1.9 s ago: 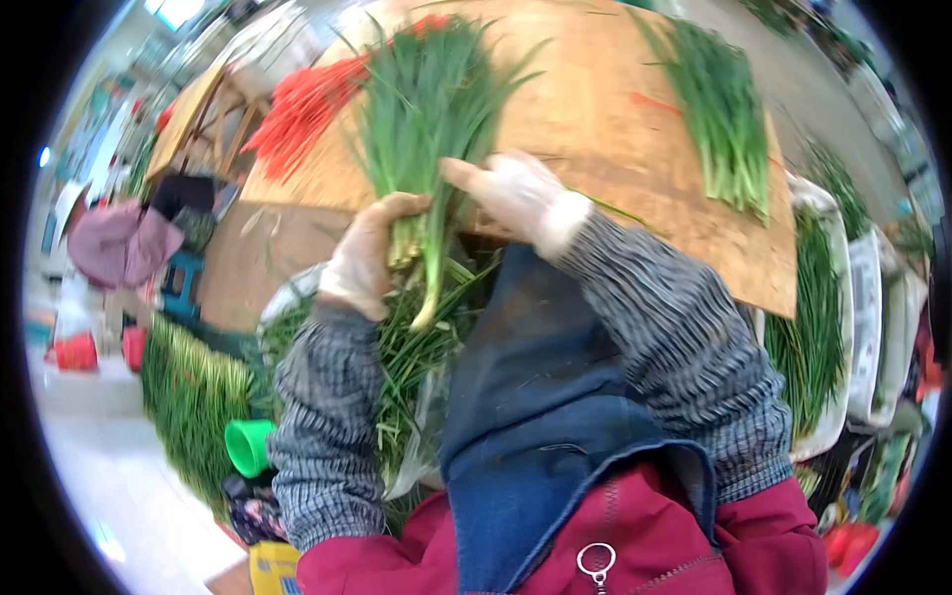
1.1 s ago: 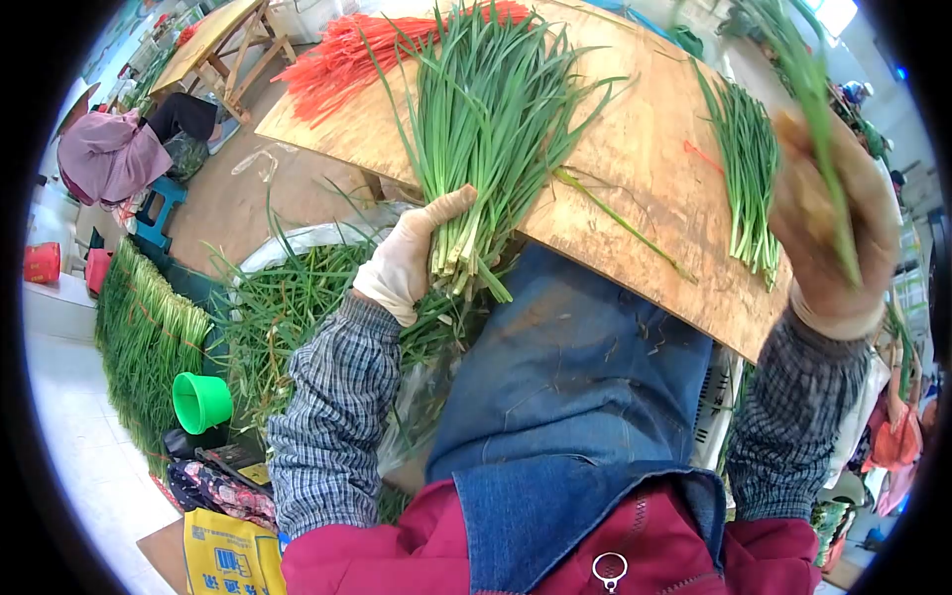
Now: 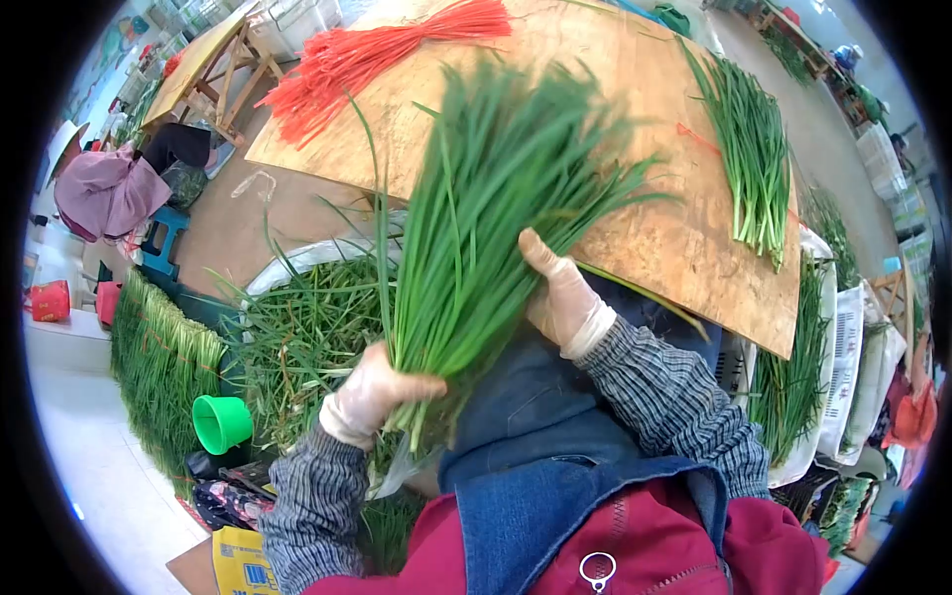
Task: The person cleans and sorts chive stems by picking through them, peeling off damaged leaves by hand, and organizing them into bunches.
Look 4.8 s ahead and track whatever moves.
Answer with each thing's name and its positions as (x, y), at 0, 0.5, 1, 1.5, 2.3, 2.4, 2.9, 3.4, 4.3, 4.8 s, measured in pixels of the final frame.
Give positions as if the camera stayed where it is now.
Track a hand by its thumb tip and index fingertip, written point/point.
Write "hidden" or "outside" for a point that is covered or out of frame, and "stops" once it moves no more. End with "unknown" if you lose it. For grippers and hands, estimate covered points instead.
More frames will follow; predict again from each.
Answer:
large bunch of green chives: (479, 231) (485, 242) outside outside outside outside outside outside (537, 11) (468, 31)
left hand: (443, 389)/(448, 339) (478, 266)/(479, 231) outside outside outside outside outside (381, 167)/(395, 160) (686, 246)/(681, 231) (448, 238)/(417, 204)
right hand: (530, 230)/(492, 227) (496, 222)/(477, 217) unknown

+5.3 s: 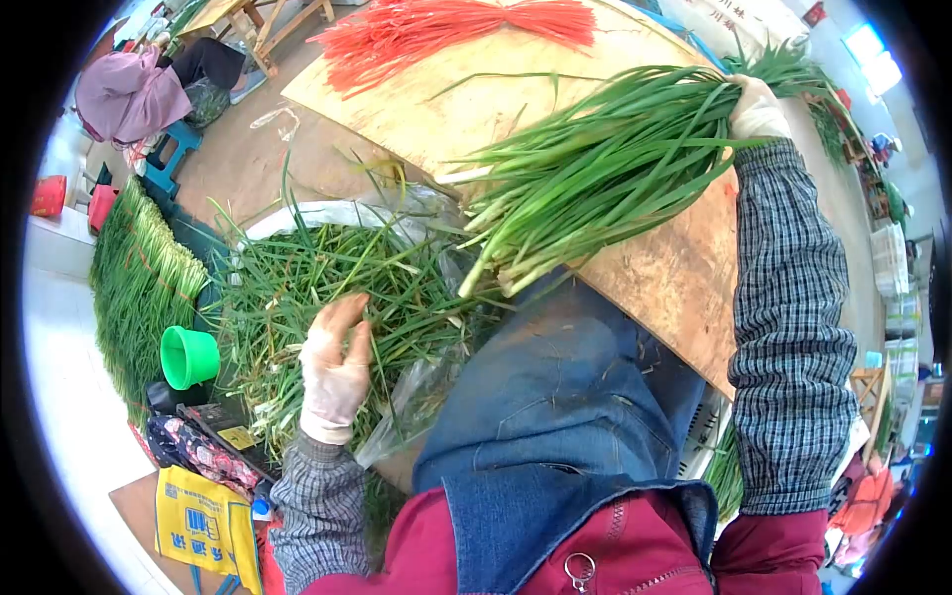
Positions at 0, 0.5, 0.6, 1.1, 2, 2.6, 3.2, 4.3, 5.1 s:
large bunch of green chives: (617, 164) (625, 176) (620, 178) (609, 211) (661, 241) (655, 243) (657, 242) (656, 241) (651, 250)
left hand: (369, 327)/(362, 300) (518, 264)/(488, 196) (500, 272)/(481, 215) (339, 353)/(342, 344) (522, 273)/(515, 265) (360, 331)/(348, 319) (411, 312)/(408, 306) (473, 279)/(485, 256) (367, 269)/(370, 247)
right hand: (726, 93)/(717, 80) (737, 109)/(719, 109) (733, 114)/(717, 111) (729, 128)/(714, 125) (807, 157)/(798, 142) (797, 156)/(790, 143) (800, 157)/(794, 147) (795, 157)/(787, 145) (786, 160)/(775, 145)

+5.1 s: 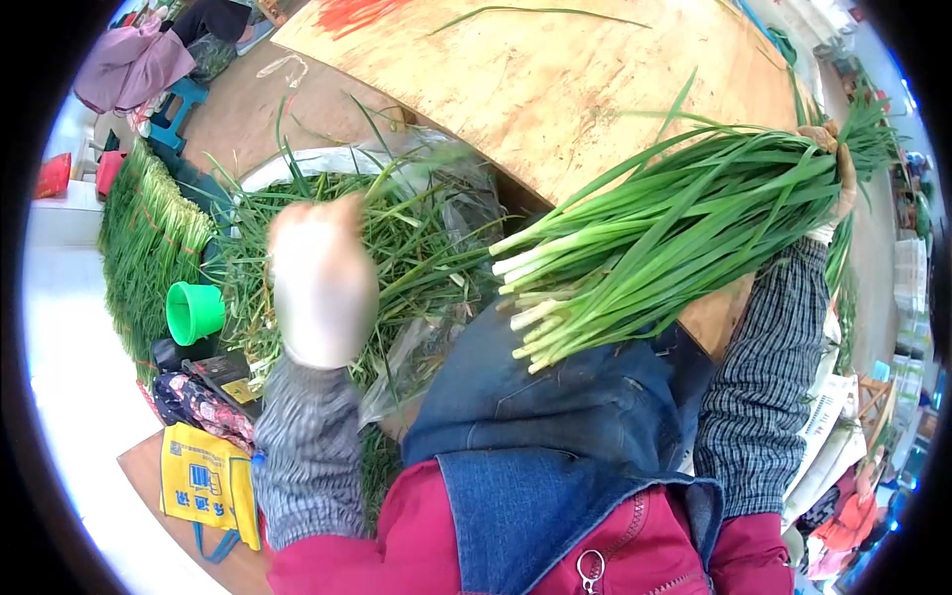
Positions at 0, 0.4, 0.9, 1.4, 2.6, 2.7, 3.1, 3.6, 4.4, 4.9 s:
large bunch of green chives: (684, 223) (684, 225) (676, 190) (676, 202) (678, 213) (678, 212) (681, 209) (682, 209) (688, 205) (684, 198)
left hand: (357, 228)/(359, 203) (551, 274)/(550, 249) (487, 208)/(509, 178) (320, 260)/(311, 245) (320, 273)/(314, 257) (422, 277)/(416, 248) (524, 231)/(527, 214) (370, 220)/(376, 220) (542, 237)/(528, 213) (537, 162)/(530, 140)
right hand: (843, 150)/(833, 131) (845, 162)/(838, 145) (858, 146)/(852, 127) (852, 155)/(846, 143) (847, 164)/(842, 150) (848, 161)/(842, 147) (842, 161)/(835, 143) (842, 161)/(835, 145) (844, 165)/(838, 149) (834, 149)/(827, 131)

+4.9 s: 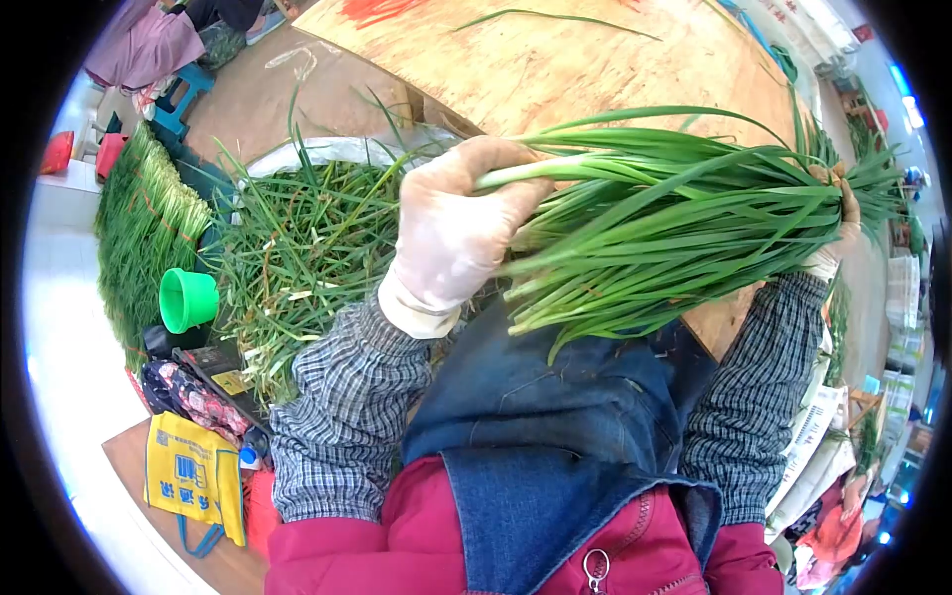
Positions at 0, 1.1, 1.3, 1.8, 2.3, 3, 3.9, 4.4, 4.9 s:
large bunch of green chives: (687, 223) (605, 160) (605, 153) (569, 137) (588, 130) (585, 140) stops
small handful of chives: hidden hidden hidden hidden hidden (642, 243) (666, 264) (689, 256) (674, 271)
left hand: (547, 189)/(542, 167) (266, 276)/(267, 259) (520, 300)/(530, 260) (361, 139)/(362, 125) (574, 248)/(575, 214) (602, 249)/(599, 256) (605, 302)/(594, 284) (571, 280)/(570, 279) (629, 331)/(613, 331)
right hand: (839, 183)/(833, 165) (725, 107)/(726, 107) (723, 111)/(723, 111) (712, 89)/(712, 84) (722, 59)/(721, 57) (621, 284)/(597, 281) (630, 303)/(619, 292) (651, 294)/(634, 287) (639, 314)/(626, 309)

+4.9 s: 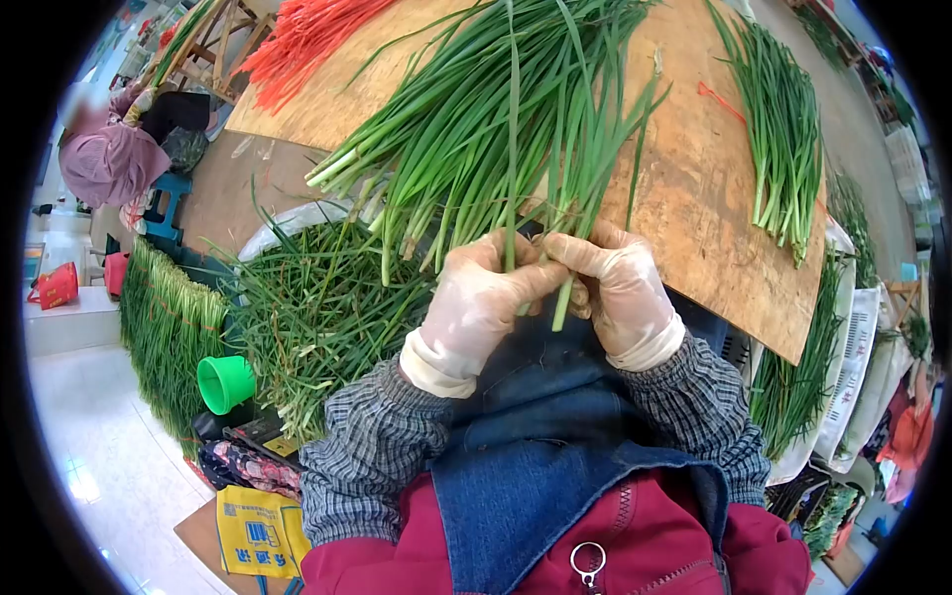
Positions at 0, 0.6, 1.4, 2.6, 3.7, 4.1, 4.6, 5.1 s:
small handful of chives: (580, 186) (600, 182) (611, 187) (603, 194) (659, 169) (701, 177) (652, 195) (563, 202)
left hand: (554, 260)/(546, 267) (547, 249)/(546, 253) (603, 250)/(591, 237) (589, 274)/(581, 273) (450, 312)/(448, 304) (585, 286)/(575, 264) (497, 236)/(490, 237) (478, 284)/(469, 289)
right hand: (559, 239)/(551, 241) (584, 234)/(573, 232) (589, 258)/(582, 243) (607, 236)/(578, 228) (651, 198)/(624, 192) (697, 204)/(662, 195) (623, 232)/(598, 227) (510, 250)/(505, 249)

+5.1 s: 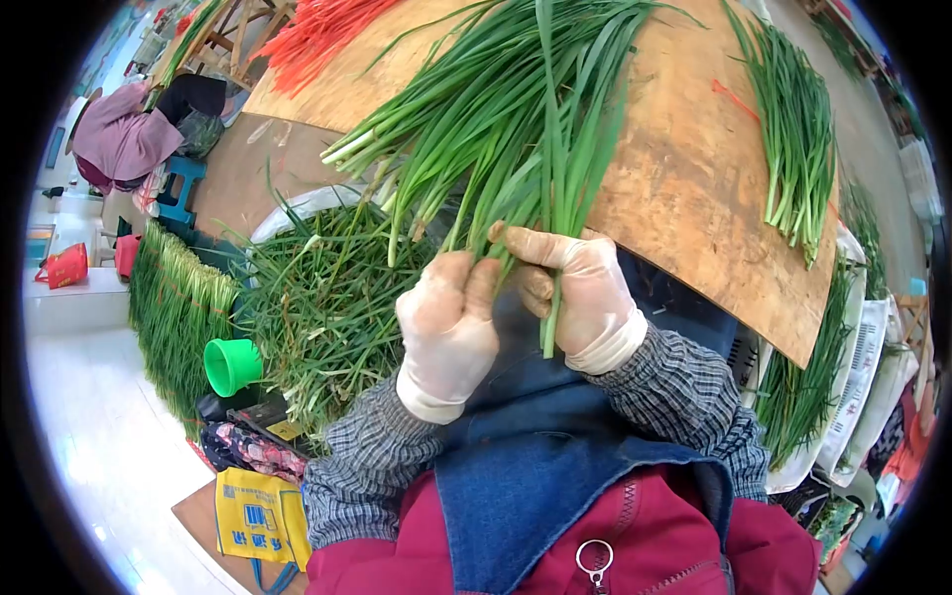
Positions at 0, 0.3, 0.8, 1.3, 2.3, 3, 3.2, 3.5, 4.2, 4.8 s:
small handful of chives: (573, 186) (582, 177) (611, 172) (591, 173) (631, 193) (672, 196) (673, 193) (692, 197) (632, 172) (542, 197)
left hand: (485, 265)/(476, 269) (304, 315)/(334, 322) (462, 276)/(440, 249) (467, 256)/(481, 271) (590, 155)/(574, 148) (328, 193)/(314, 173) (594, 127)/(587, 112) (375, 14)/outside (473, 241)/(464, 238) (358, 344)/(353, 342)
right hand: (518, 231)/(513, 231) (537, 222)/(528, 218) (579, 218)/(546, 227) (526, 219)/(521, 220) (581, 255)/(571, 245) (623, 267)/(608, 247) (620, 270)/(608, 250) (652, 264)/(633, 245) (583, 223)/(563, 220) (481, 267)/(462, 244)

